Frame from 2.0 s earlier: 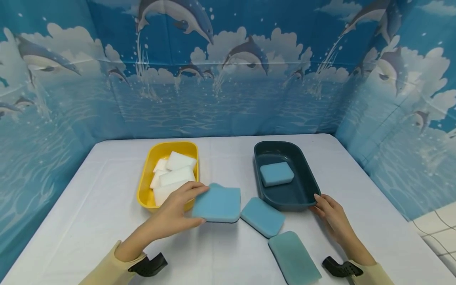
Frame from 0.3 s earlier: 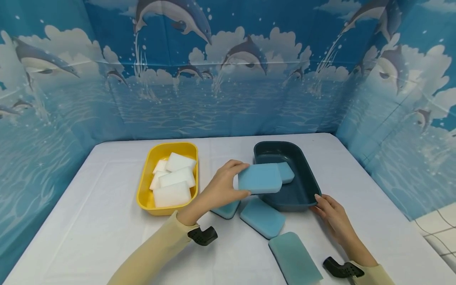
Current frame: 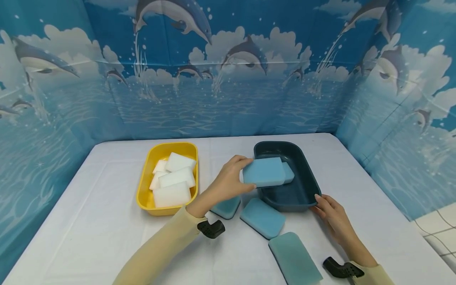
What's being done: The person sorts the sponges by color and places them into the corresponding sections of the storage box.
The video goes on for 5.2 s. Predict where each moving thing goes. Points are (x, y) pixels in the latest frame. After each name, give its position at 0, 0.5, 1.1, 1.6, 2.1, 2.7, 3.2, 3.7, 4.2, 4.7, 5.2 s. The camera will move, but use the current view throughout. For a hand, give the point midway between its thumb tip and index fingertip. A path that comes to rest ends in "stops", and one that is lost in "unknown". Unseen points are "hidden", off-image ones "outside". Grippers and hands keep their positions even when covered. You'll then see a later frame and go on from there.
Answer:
light blue sponge: (264, 172) (269, 168) (275, 158) (280, 154) (279, 154) (278, 158) stops
left hand: (261, 172) (268, 168) (273, 158) (280, 153) (279, 151) (267, 152) (262, 157) (257, 166) (249, 176) (243, 185) (243, 197)

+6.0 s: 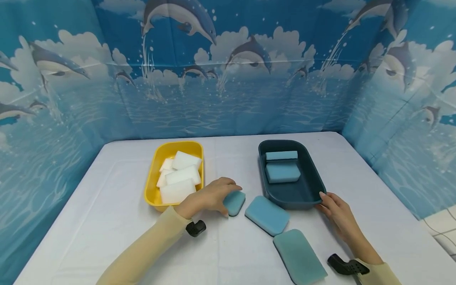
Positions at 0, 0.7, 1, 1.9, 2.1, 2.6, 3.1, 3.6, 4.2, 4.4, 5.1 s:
teal blue sponge: (229, 199) (230, 200) (231, 199) (231, 193) (231, 190) (244, 184) (258, 175) (269, 172) (278, 169) (281, 168) (289, 168)
left hand: (243, 202) (243, 203) (244, 202) (244, 195) (245, 192) (255, 185) (271, 177) (282, 174) (292, 170) (295, 169) (302, 168)

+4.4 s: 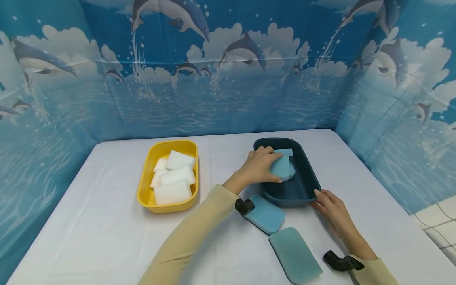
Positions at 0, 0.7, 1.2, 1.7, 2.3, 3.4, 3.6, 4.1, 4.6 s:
teal blue sponge: (276, 167) (284, 167) (287, 166) (287, 165) (283, 172) stops
left hand: (290, 167) (297, 166) (300, 164) (301, 161) (293, 160) (281, 167) (277, 169) (266, 178) (261, 193)

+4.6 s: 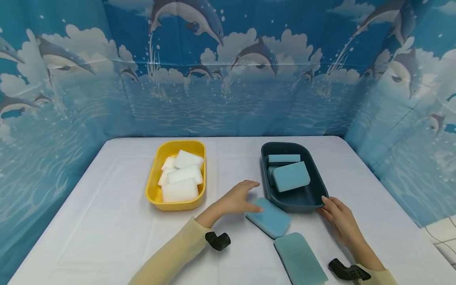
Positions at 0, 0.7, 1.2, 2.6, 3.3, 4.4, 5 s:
light blue sponge with loop: (269, 218) (269, 218) (269, 218) (261, 219) (262, 211) (282, 189) (290, 183)
left hand: (268, 196) (269, 203) (269, 209) (261, 211) (261, 204) (278, 185) (288, 182)

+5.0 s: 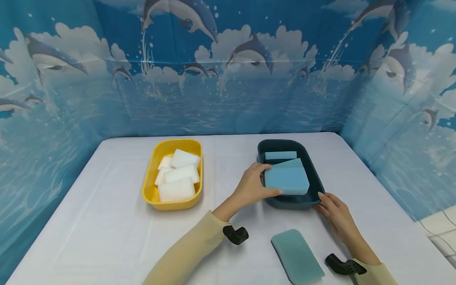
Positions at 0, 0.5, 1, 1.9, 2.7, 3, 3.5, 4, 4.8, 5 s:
light blue sponge with loop: (286, 180) (290, 179) (290, 182) (290, 194) stops
left hand: (285, 179) (290, 177) (290, 179) (296, 182) (300, 201) (301, 209) (304, 238) (303, 247) stops

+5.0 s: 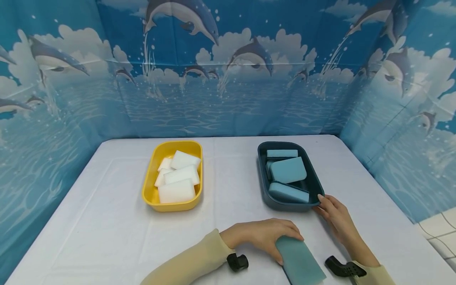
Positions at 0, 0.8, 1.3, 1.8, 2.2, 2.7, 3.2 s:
gray-green sponge: (299, 259) (300, 255) (301, 232) (293, 193) (294, 179) (294, 171) (293, 169)
left hand: (302, 252) (301, 245) (300, 224) (294, 190) (295, 177) (295, 170) (296, 168)

